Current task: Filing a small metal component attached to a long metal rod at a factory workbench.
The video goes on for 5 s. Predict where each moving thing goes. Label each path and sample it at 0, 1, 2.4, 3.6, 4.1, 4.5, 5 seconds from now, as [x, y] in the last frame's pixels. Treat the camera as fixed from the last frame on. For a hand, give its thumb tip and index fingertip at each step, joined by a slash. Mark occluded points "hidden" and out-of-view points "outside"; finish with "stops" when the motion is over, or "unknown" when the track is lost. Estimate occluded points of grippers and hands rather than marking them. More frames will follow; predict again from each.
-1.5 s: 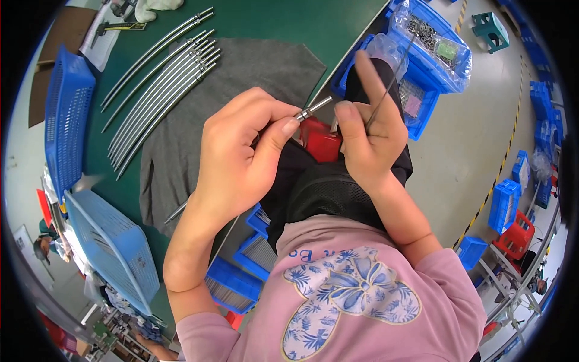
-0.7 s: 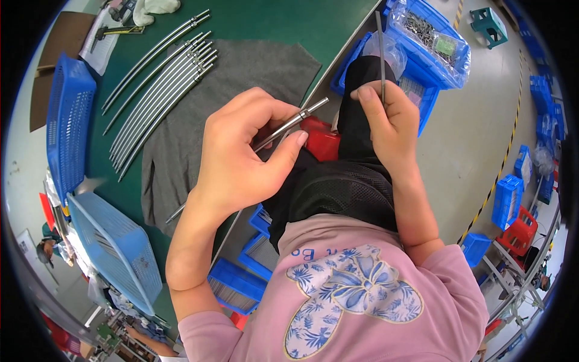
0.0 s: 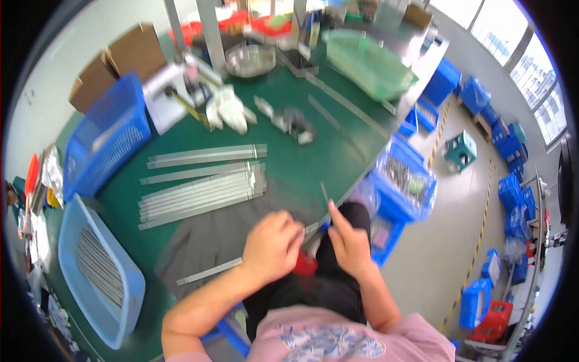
flat metal hand file: [327, 201] [315, 221] [320, 231] [316, 234] [317, 232] [307, 208] [308, 210]
long steel rod with collar: [249, 258] [254, 249] stops
left hand: [299, 238]/[299, 232] [298, 228]/[302, 221] [299, 230]/[297, 230] [297, 228]/[297, 225] [298, 225]/[296, 223] [296, 229]/[294, 228] [296, 230]/[296, 229]
right hand: [330, 230]/[331, 201] [323, 252]/[316, 227] [331, 261]/[319, 237] [324, 264]/[315, 242] [325, 263]/[317, 238] [322, 250]/[309, 222] [317, 249]/[307, 224]

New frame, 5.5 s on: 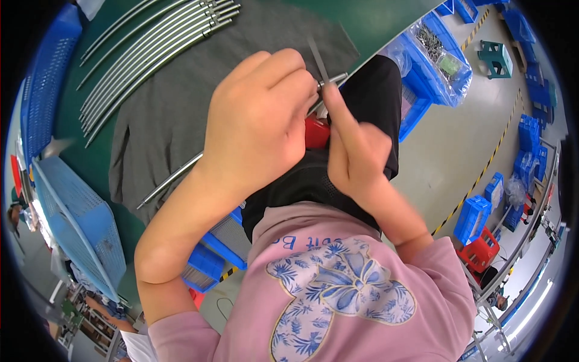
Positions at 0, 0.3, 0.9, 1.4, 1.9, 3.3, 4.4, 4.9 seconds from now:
flat metal hand file: [321, 67] [330, 96] [311, 53] [329, 111] [326, 119] [328, 90] [326, 71] [330, 67]
right hand: [338, 130]/[322, 91] [335, 140]/[324, 102] [332, 123]/[317, 78] [340, 157]/[330, 123] [334, 158]/[327, 128] [361, 158]/[337, 110] [334, 125]/[322, 89] [332, 121]/[323, 84]

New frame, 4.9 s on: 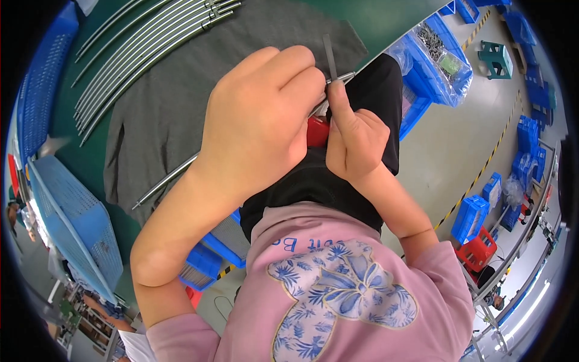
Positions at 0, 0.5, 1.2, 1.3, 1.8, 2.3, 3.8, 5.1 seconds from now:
flat metal hand file: [332, 65] [331, 61] [338, 84] [337, 93] [332, 90] [333, 92] [338, 138] [366, 32]
left hand: [305, 94]/[307, 93] [308, 98]/[310, 94] [311, 97]/[312, 95] [310, 95]/[310, 93] [302, 92]/[303, 93] [301, 98]/[302, 96] [293, 99]/[297, 95] [295, 112]/[296, 105]
right hand: [333, 121]/[324, 83] [341, 129]/[329, 88] [359, 137]/[342, 98] [351, 140]/[337, 99] [334, 133]/[325, 99] [331, 126]/[320, 97] [345, 171]/[341, 146] [353, 88]/[368, 49]

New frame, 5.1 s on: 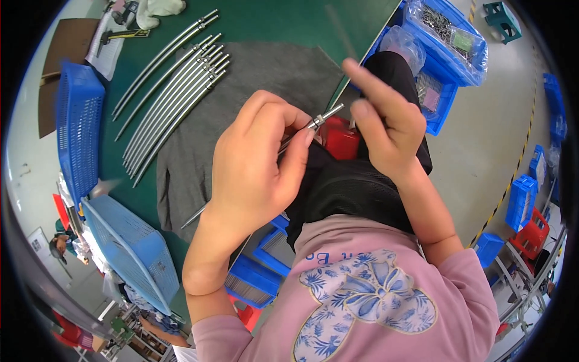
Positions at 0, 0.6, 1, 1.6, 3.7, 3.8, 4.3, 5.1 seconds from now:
flat metal hand file: [345, 43] [329, 54] [362, 67] [395, 82] [344, 99] [346, 97] [344, 102] [346, 112]
long steel rod with collar: [258, 163] [258, 164] [254, 156] [156, 41] [154, 60] stops
long steel rod with collar: [159, 53] [159, 53] [159, 53] [159, 53] [242, 156] [242, 154] [254, 149] [261, 157]
left hand: [303, 137]/[299, 131] [302, 127]/[306, 129] [325, 129]/[325, 117] [196, 7]/outside [296, 128]/[303, 108] [298, 126]/[307, 109] [307, 123]/[313, 109] [310, 125]/[318, 109]
right hand: [352, 100]/[349, 61] [344, 108]/[330, 96] [367, 99]/[352, 85] [391, 112]/[383, 96] [363, 148]/[351, 112] [364, 149]/[352, 112] [362, 155]/[350, 119] [368, 159]/[348, 123]

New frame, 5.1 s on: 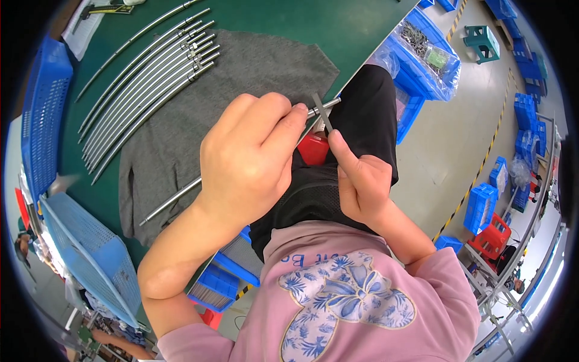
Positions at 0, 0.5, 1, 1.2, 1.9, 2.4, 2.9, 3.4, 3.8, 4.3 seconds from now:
flat metal hand file: [324, 116] [331, 111] [315, 81] [319, 91] [320, 78] [325, 97] [333, 118] [318, 126] [298, 78] [297, 83]
left hand: [289, 127]/[301, 111] [293, 121]/[303, 114] [295, 112]/[298, 112] [295, 118]/[297, 118] [289, 115]/[295, 109] [293, 122]/[295, 120] [294, 120]/[291, 124] [285, 127]/[289, 126] [284, 123]/[288, 122] [284, 120]/[287, 121]
right hand: [340, 164]/[327, 127] [355, 174]/[338, 131] [362, 149]/[328, 103] [357, 166]/[330, 115] [326, 128]/[313, 97] [345, 153]/[324, 115] [356, 175]/[334, 132] [334, 169]/[315, 132] [330, 146]/[307, 103] [332, 158]/[312, 110]

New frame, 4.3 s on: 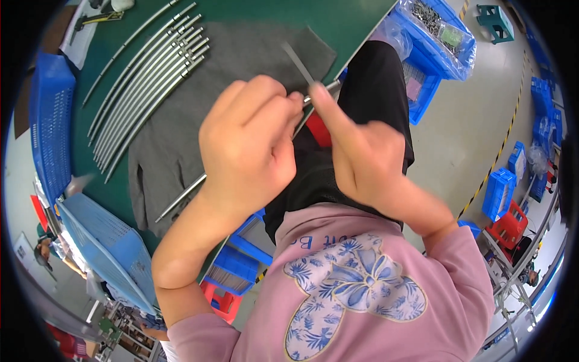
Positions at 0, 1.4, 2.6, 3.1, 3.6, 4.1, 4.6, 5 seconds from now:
flat metal hand file: [301, 68] [357, 47] [370, 61] [376, 61] [372, 56] [369, 64] [371, 65] [350, 90]
left hand: [289, 107]/[291, 108] [290, 121]/[293, 109] [300, 116]/[305, 111] [304, 114]/[303, 112] unknown
right hand: [342, 143]/[317, 95] [333, 80]/[342, 73] [330, 101]/[346, 93] [344, 99]/[348, 90] [338, 97]/[347, 84] [342, 97]/[339, 86] [345, 102]/[346, 99] [354, 137]/[363, 89]

